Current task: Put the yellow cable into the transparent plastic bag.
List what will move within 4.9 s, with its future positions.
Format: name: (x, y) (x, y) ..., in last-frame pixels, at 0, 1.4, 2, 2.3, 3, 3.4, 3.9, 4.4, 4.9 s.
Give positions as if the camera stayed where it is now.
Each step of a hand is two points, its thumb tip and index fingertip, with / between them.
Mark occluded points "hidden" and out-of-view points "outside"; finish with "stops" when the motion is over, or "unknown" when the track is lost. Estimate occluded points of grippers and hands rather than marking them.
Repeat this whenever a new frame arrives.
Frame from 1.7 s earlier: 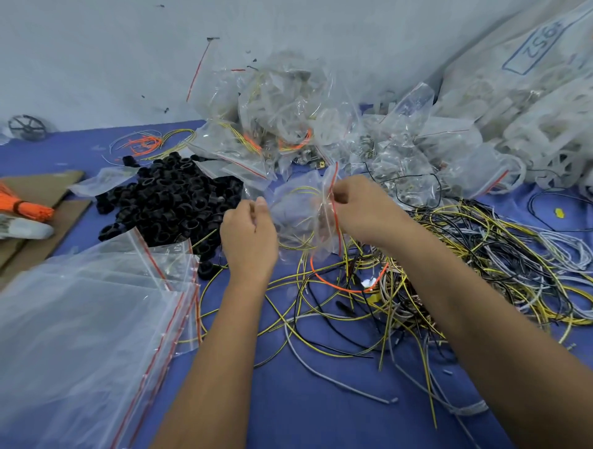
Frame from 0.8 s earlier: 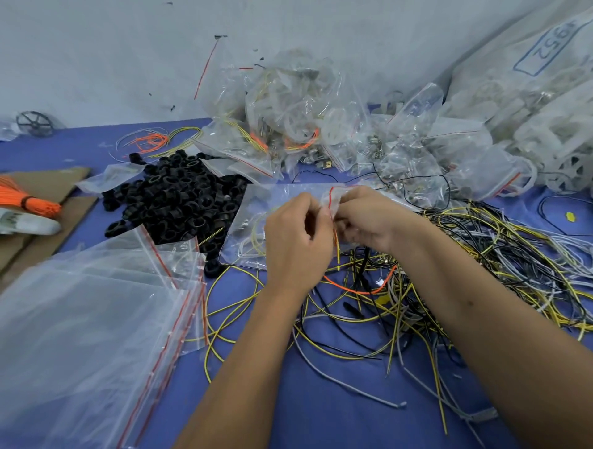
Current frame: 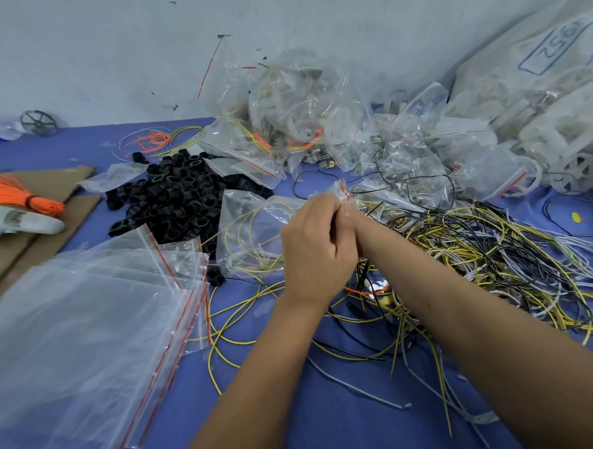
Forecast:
clear zip bag with red seal: (264, 231) (263, 236) (263, 235) (265, 235) (256, 236) (253, 234) (265, 233) (255, 234) (290, 210)
coiled yellow cable: (255, 241) (252, 241) (252, 239) (256, 239) (245, 242) (244, 243) (255, 244) (248, 242) (234, 251)
coiled black cable: hidden (392, 214) (382, 185) (344, 208) (402, 118) (343, 199) (331, 202) (318, 205) (304, 207)
left hand: (335, 204)/(331, 224) (312, 207)/(312, 232) (314, 208)/(313, 233) (319, 199)/(318, 226) (293, 208)/(302, 226) (289, 198)/(297, 214) (339, 202)/(338, 211) (319, 199)/(319, 208) (259, 194)/(273, 208)
right hand: (323, 209)/(322, 217) (394, 187)/(403, 191) (400, 162)/(404, 166) (355, 194)/(358, 201) (430, 110)/(436, 118) (361, 181)/(365, 188) (326, 206)/(344, 209) (322, 214)/(333, 224) (327, 197)/(326, 206)

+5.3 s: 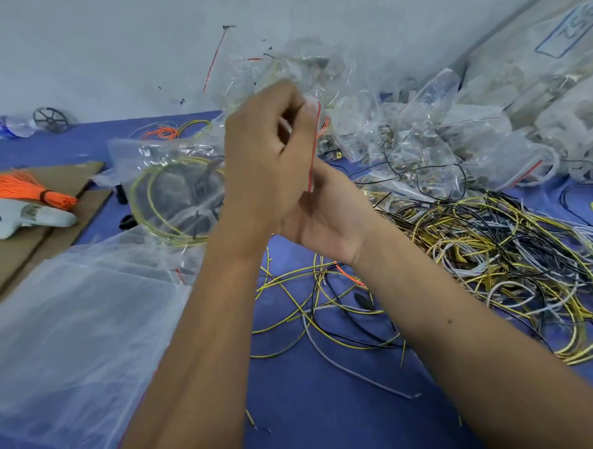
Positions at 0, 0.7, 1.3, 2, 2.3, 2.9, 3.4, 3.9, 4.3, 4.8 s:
clear zip bag with red seal: (204, 185) (197, 213) (242, 230) (264, 256) (266, 254) (272, 245) (286, 239) (299, 235) (292, 237) (282, 236)
coiled yellow cable: (176, 201) (217, 256) (184, 259) (244, 260) (251, 258) (259, 253) (269, 247) (281, 242) (275, 245) (271, 248)
coiled black cable: (202, 190) hidden hidden (268, 256) (273, 252) (276, 260) (287, 255) (298, 247) (290, 251) hidden
black rubber ring: hidden (224, 281) (325, 209) (385, 190) hidden hidden hidden hidden hidden hidden
small packet of metal parts: hidden hidden hidden hidden hidden hidden (490, 151) (489, 147) (484, 134) (379, 208)
left hand: (302, 103)/(295, 132) (152, 186)/(153, 196) (240, 178)/(241, 195) (328, 205)/(322, 230) (341, 204)/(339, 221) (344, 197)/(349, 206) (352, 194)/(357, 214) (360, 193)/(361, 215) (345, 189)/(345, 215) (331, 190)/(337, 212)
right hand: (286, 159)/(255, 163) (213, 300)/(217, 270) (336, 210)/(309, 201) (388, 186)/(389, 181) (345, 225)/(341, 223) (353, 244)/(341, 251) (449, 154)/(438, 153) (472, 184)/(468, 176) (491, 135)/(501, 126) (389, 198)/(380, 184)

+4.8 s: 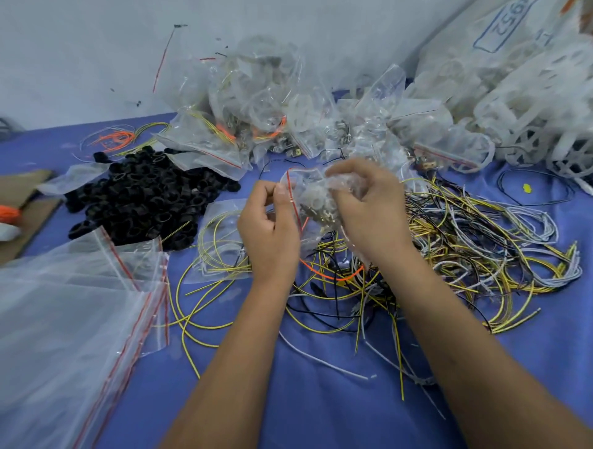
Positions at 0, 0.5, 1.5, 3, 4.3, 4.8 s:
clear zip bag with red seal: (236, 233) (248, 230) (269, 230) (309, 218) (300, 221) (254, 219)
coiled yellow cable: (224, 245) (233, 236) (251, 254) (284, 254) hidden hidden
small packet of metal parts: (326, 199) (332, 204) (259, 235) (279, 230) hidden hidden
white plastic spoked wheel: hidden hidden hidden (561, 158) (336, 194) (324, 215)
left hand: (279, 184)/(288, 206) (316, 187)/(321, 198) (337, 198)/(337, 209) (537, 171)/(533, 170) (309, 160)/(310, 153) (332, 146)/(324, 149)
right hand: (338, 189)/(327, 176) (315, 213)/(303, 200) (347, 191)/(346, 235) (542, 168)/(553, 145) (339, 187)/(337, 185) (321, 220)/(320, 201)

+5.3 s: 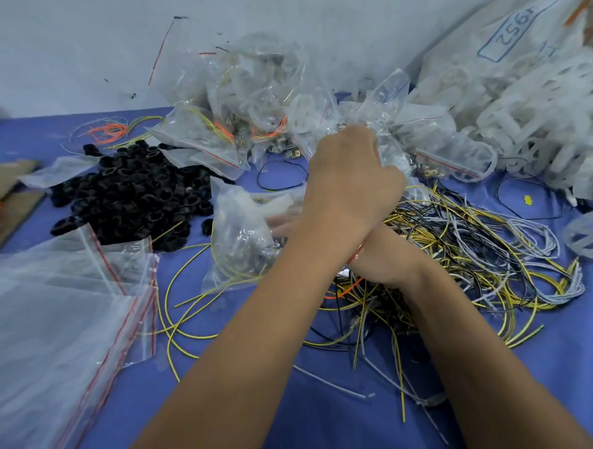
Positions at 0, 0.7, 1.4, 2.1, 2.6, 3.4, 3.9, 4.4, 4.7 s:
clear zip bag with red seal: (264, 231) (269, 239) (284, 230) (251, 232) (290, 229) (242, 240) (286, 227) (278, 241) (306, 215)
coiled yellow cable: (236, 273) (237, 269) (252, 273) (235, 278) (280, 267) (203, 277) (225, 292) (247, 307) (298, 286)
small packet of metal parts: (243, 250) (235, 257) (241, 260) (239, 258) hidden hidden hidden (233, 297) (303, 272)
white plastic spoked wheel: (255, 218) (267, 235) (272, 236) (246, 226) (280, 241) (221, 242) (230, 255) (239, 269) (298, 253)
white plastic spoked wheel: (580, 236) (580, 236) outside (383, 164) (322, 195) (294, 221) (275, 239) (252, 252) (309, 230)
left hand: (377, 166)/(370, 168) (378, 148)/(368, 139) (541, 240)/(554, 235) (328, 167)/(327, 148) (294, 134)/(292, 152) (364, 168)/(349, 178) (297, 138)/(289, 171) (283, 201)/(266, 207) (276, 175)/(276, 180)
right hand: (332, 242)/(327, 245) (363, 211)/(370, 214) (572, 241)/(566, 219) (388, 166)/(397, 152) (340, 208)/(337, 199) (308, 232)/(304, 238) (306, 203)/(300, 214) (364, 165)/(356, 177) (396, 128)/(368, 145)

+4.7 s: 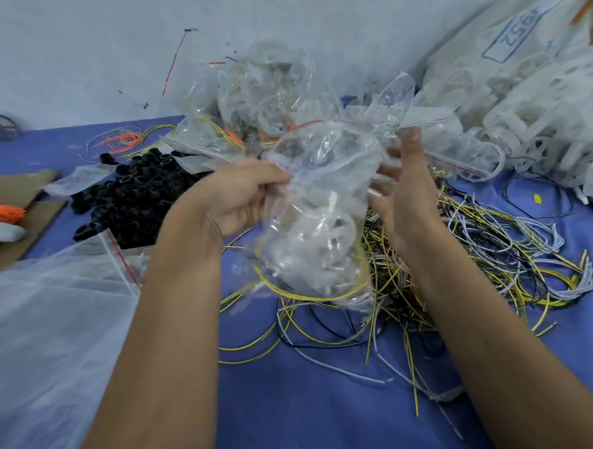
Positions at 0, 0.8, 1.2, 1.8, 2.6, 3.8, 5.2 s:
clear zip bag with red seal: (317, 218) (322, 254) (325, 259) (324, 267) stops
coiled yellow cable: (310, 287) (329, 318) (329, 322) stops
small packet of metal parts: (315, 273) (331, 311) (329, 311) stops
white plastic spoked wheel: (310, 255) (320, 295) stops
white plastic spoked wheel: (322, 231) (321, 270) stops
left hand: (288, 180)/(289, 184) (278, 193)/(276, 194) (267, 200)/(258, 193) (328, 195)/(324, 194) (334, 200)/(329, 197) (317, 202)/(314, 198) (300, 207)/(299, 205)
right hand: (404, 132)/(377, 149) (353, 179)/(345, 190) (360, 180)/(364, 180) (340, 188)/(338, 188) (340, 191)/(340, 192) (348, 183)/(350, 188) (336, 199)/(339, 198)

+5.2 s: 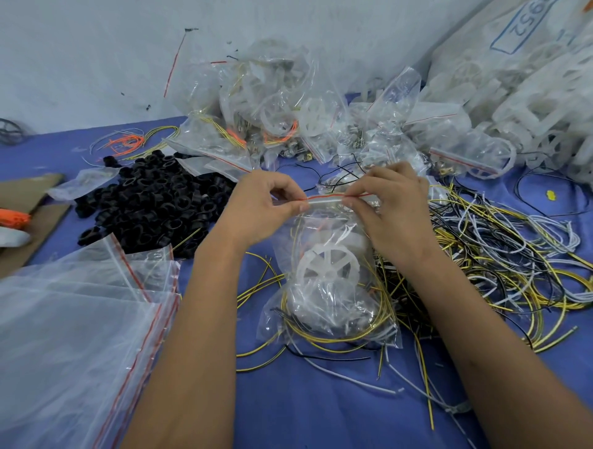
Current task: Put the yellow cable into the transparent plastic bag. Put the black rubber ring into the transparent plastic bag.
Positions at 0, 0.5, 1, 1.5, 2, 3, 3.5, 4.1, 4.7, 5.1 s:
clear zip bag with red seal: (332, 273) (332, 272) (332, 271) (331, 268) (330, 258) (291, 84) (248, 68) stops
coiled yellow cable: (337, 329) (337, 329) (337, 330) (338, 329) (337, 330) (277, 150) hidden hidden hidden hidden
white plastic spoked wheel: (324, 298) (323, 300) (323, 299) (324, 299) (325, 300) (273, 124) hidden hidden hidden hidden
white plastic spoked wheel: (328, 269) (329, 269) (328, 269) (328, 269) (330, 270) (279, 95) hidden hidden hidden hidden
clear zip bag with red seal: hidden hidden hidden hidden hidden hidden (40, 324) (12, 351) (255, 237) (274, 244)
left hand: (305, 207)/(305, 205) (297, 204)/(294, 201) (287, 201)/(285, 194) (276, 197)/(274, 193) (306, 225)/(314, 227) (211, 144)/(254, 153) (175, 145)/(205, 150) (71, 184)/(90, 188) (243, 187)/(238, 182) (352, 186)/(339, 207)
right hand: (343, 199)/(345, 198) (345, 200)/(346, 197) (348, 197)/(350, 195) (353, 194)/(354, 194) (370, 169)/(371, 173) (288, 104)/(292, 111) (244, 158)/(240, 155) (146, 299)/(148, 294) (304, 215)/(304, 229) (346, 203)/(358, 216)

